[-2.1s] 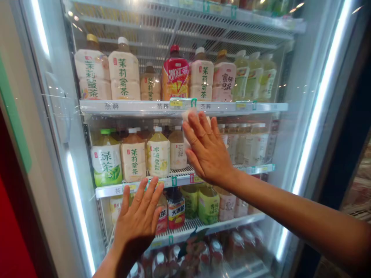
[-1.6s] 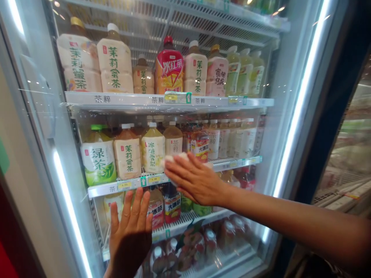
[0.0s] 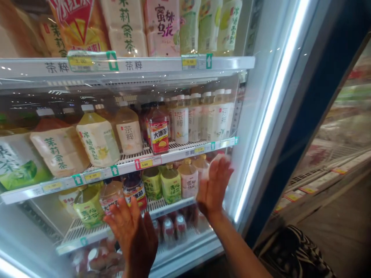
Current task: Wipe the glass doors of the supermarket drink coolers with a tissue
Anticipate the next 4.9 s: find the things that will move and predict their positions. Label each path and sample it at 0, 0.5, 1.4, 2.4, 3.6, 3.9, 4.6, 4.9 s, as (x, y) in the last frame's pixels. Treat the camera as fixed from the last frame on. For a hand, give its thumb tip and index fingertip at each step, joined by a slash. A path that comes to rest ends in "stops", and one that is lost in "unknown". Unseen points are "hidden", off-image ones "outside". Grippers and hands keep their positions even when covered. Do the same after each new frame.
white tissue: (217, 164) (263, 156) (64, 163) (91, 185) (76, 141) outside (18, 168) outside
left hand: (144, 214)/(134, 201) (148, 211)/(143, 200) (32, 234)/outside (65, 244)/(27, 232) (33, 167)/outside (14, 160)/outside (2, 194)/outside (2, 199)/outside
right hand: (202, 184)/(214, 168) (242, 171)/(260, 157) (64, 199)/(32, 182) (85, 213)/(68, 196) (94, 173)/(50, 148) (47, 87)/outside (53, 211)/(2, 182) (2, 149)/outside

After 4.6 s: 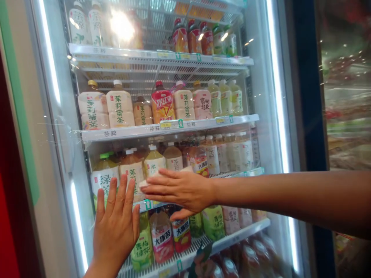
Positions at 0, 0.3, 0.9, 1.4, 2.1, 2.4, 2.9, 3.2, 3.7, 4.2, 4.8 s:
white tissue: (148, 185) (148, 130) (191, 136) (225, 136) (253, 149) (259, 162) (253, 199) (238, 196) (212, 218) (185, 237) hidden
left hand: (138, 203)/(134, 182) (136, 208)/(134, 187) (152, 207)/(151, 185) (210, 192)/(211, 167) (233, 174)/(239, 152) (232, 176)/(237, 153) (221, 224)/(229, 202) (213, 257)/(220, 234) outside/(198, 258) outside/(155, 268) outside
right hand: (170, 218)/(145, 193) (154, 171)/(138, 146) (192, 168)/(182, 144) (222, 170)/(222, 142) (253, 176)/(251, 149) (261, 192)/(260, 161) (246, 227)/(253, 200) (230, 223)/(239, 202) (207, 246)/(209, 223) (178, 269)/(177, 242) outside

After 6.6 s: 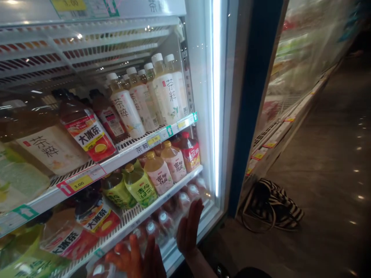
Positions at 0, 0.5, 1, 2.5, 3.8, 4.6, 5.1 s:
right hand: (184, 216)/(193, 202) (191, 210)/(201, 197) (179, 198)/(194, 183) unknown

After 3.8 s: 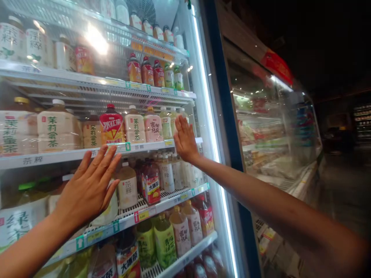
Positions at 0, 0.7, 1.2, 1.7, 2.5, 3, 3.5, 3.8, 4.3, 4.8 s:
white tissue: (179, 120) (171, 147) (152, 143) (102, 69) (80, 56) (126, 50) (172, 61) (193, 75) (207, 71) (203, 62)
left hand: (122, 185)/(122, 156) (139, 172)/(141, 145) unknown
right hand: (173, 141)/(175, 123) (168, 163)/(166, 145) (147, 158)/(144, 137) (88, 82)/(90, 54) (72, 71)/(70, 38) (118, 66)/(118, 40) (169, 77)/(170, 56) (190, 86)/(191, 67) (203, 85)/(207, 68) (198, 79)/(202, 61)

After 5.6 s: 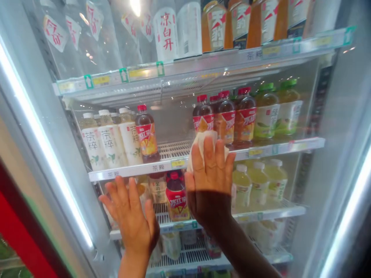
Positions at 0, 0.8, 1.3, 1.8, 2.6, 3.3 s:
white tissue: (203, 144) (117, 152) (179, 110) (295, 88) (359, 71) (196, 47)
left hand: (148, 202)/(134, 184) (106, 206)/(85, 187) (160, 174)/(136, 150) (275, 136)/(305, 86) (304, 135)/(344, 91) (175, 118)/(168, 56)
right hand: (190, 182)/(197, 157) (112, 190)/(102, 165) (172, 157)/(164, 126) (279, 118)/(310, 66) (346, 105)/outside (194, 117)/(179, 53)

